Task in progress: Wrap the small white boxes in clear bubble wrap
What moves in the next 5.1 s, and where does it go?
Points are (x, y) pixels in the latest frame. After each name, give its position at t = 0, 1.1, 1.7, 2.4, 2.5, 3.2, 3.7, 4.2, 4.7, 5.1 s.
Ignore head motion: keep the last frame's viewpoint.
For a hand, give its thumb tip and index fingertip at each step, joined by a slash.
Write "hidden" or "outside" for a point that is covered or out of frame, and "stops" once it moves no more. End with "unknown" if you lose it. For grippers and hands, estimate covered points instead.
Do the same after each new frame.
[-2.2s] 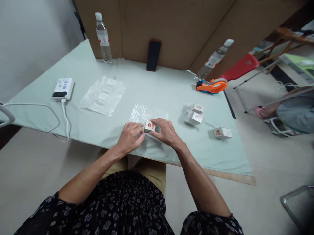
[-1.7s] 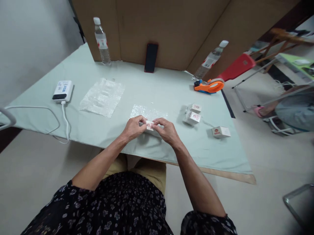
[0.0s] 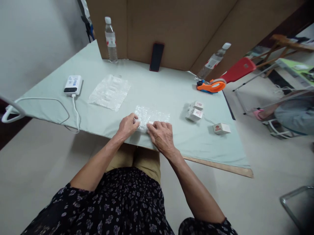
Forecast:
small white box with red logo: (149, 125) hidden (154, 127) hidden hidden hidden hidden hidden (156, 128) (156, 128)
clear bubble wrap sheet: (152, 119) (162, 119) (160, 122) (154, 117) (154, 117) (153, 116) (153, 116) (154, 118) stops
left hand: (137, 123)/(137, 120) (149, 126)/(154, 126) (154, 127)/(154, 126) (153, 129)/(154, 128) (153, 128)/(153, 128) (154, 126)/(153, 123) (152, 127)/(154, 122) (153, 126)/(153, 124) (154, 127)/(155, 122) (155, 127)/(159, 123)
right hand: (149, 130)/(148, 127) (152, 134)/(151, 131) (162, 132)/(170, 125) (158, 126)/(156, 127) (157, 127)/(155, 126) (156, 130)/(151, 125) (155, 130)/(153, 127) (161, 124)/(161, 123) (157, 117)/(159, 117) (155, 113)/(160, 117)

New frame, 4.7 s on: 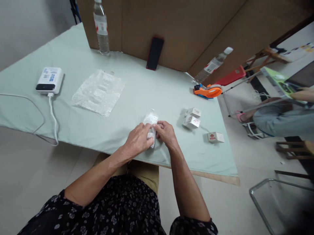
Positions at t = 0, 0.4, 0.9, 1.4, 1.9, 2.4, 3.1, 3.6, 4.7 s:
clear bubble wrap sheet: (151, 128) (151, 127) (152, 129) (151, 136) (147, 139) (150, 135) (148, 134) (147, 134) (151, 134)
left hand: (150, 137)/(151, 130) (151, 137)/(155, 132) (149, 137)/(150, 135) (148, 137)/(152, 128) (140, 142)/(148, 134) (148, 136)/(151, 129) (149, 139)/(149, 119) (149, 137)/(148, 118) (151, 132)/(148, 120)
right hand: (153, 124)/(155, 123) (151, 119)/(156, 124) (157, 116)/(157, 121) (156, 137)/(153, 137) (150, 145)/(148, 140) (154, 130)/(151, 131) (155, 125)/(152, 127) (150, 130)/(149, 130) (162, 143)/(166, 132)

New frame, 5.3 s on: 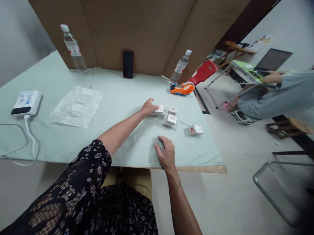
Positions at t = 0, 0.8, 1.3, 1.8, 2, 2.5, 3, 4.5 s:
small white box with red logo: (196, 130) (196, 130) (196, 130) (188, 130) (150, 135) (129, 131) (127, 128) (128, 126)
clear bubble wrap sheet: (77, 107) (81, 108) (123, 127) (123, 129) (123, 129) (123, 129) (122, 129) (125, 118)
left hand: (158, 107)/(154, 100) (99, 124)/(93, 120) (128, 146)/(126, 136) (119, 151)/(120, 142) (118, 151)/(120, 142) (119, 151)/(120, 142) (113, 147)/(118, 145) (121, 123)/(121, 124)
right hand: (156, 144)/(157, 137) (157, 142)/(157, 136) (189, 137)/(191, 133) (187, 130)/(190, 129) (150, 135)/(148, 131) (125, 138)/(129, 126) (124, 134)/(125, 124) (127, 127)/(128, 126)

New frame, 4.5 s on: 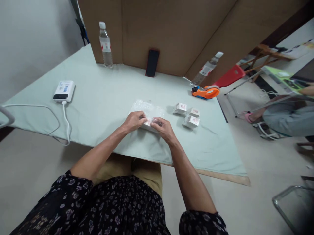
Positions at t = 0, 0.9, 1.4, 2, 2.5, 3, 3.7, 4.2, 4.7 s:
small white box with red logo: (150, 123) (144, 133) (144, 132) hidden hidden (149, 133) (148, 134) hidden hidden
clear bubble wrap sheet: (149, 116) (147, 123) (145, 122) (149, 121) (150, 123) (152, 126) (152, 126) (150, 123) (147, 122)
left hand: (145, 119)/(145, 120) (142, 130)/(142, 130) (129, 127)/(127, 120) (136, 127)/(134, 128) (140, 133)/(142, 138) (142, 135)/(143, 138) (145, 135)/(146, 135) (145, 136)/(149, 134) (149, 132)/(146, 129)
right hand: (151, 123)/(152, 123) (145, 138)/(143, 132) (143, 136)/(142, 131) (144, 134)/(141, 132) (149, 139)/(143, 134) (159, 140)/(166, 134) (155, 133)/(156, 130) (149, 132)/(147, 130) (151, 132)/(147, 136)

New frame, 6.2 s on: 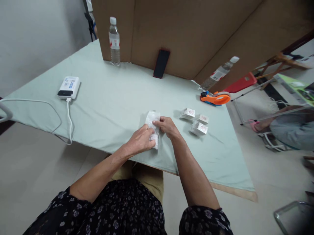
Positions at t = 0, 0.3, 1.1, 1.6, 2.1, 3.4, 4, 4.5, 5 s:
small white box with red logo: (155, 140) (154, 141) (152, 142) (150, 136) (153, 137) (152, 135) (151, 134) stops
clear bubble wrap sheet: (153, 128) (155, 132) (152, 141) (152, 133) (154, 134) (152, 134) (151, 134) stops
left hand: (152, 140)/(154, 136) (152, 139)/(152, 135) (146, 140)/(149, 138) (149, 139)/(152, 128) (154, 139)/(154, 122) (152, 133)/(151, 119) (150, 131)/(151, 120) stops
right hand: (151, 121)/(155, 123) (155, 125)/(154, 125) (156, 144)/(150, 140) (154, 135)/(151, 131) (163, 129)/(162, 125) (155, 121)/(156, 118) (155, 135)/(152, 132) (152, 138)/(148, 132) (151, 138)/(147, 132)

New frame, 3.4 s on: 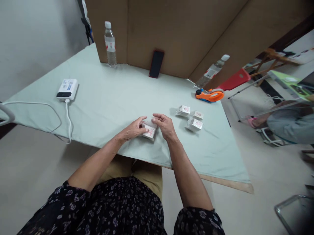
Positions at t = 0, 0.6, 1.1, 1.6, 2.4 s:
left hand: (149, 130)/(148, 117) (147, 128)/(148, 118) (146, 128)/(148, 118) (146, 128)/(150, 119) (143, 127)/(145, 116)
right hand: (152, 118)/(152, 115) (152, 131)/(149, 128) (149, 134)/(145, 129) (148, 134)/(144, 129) (156, 133)/(159, 124)

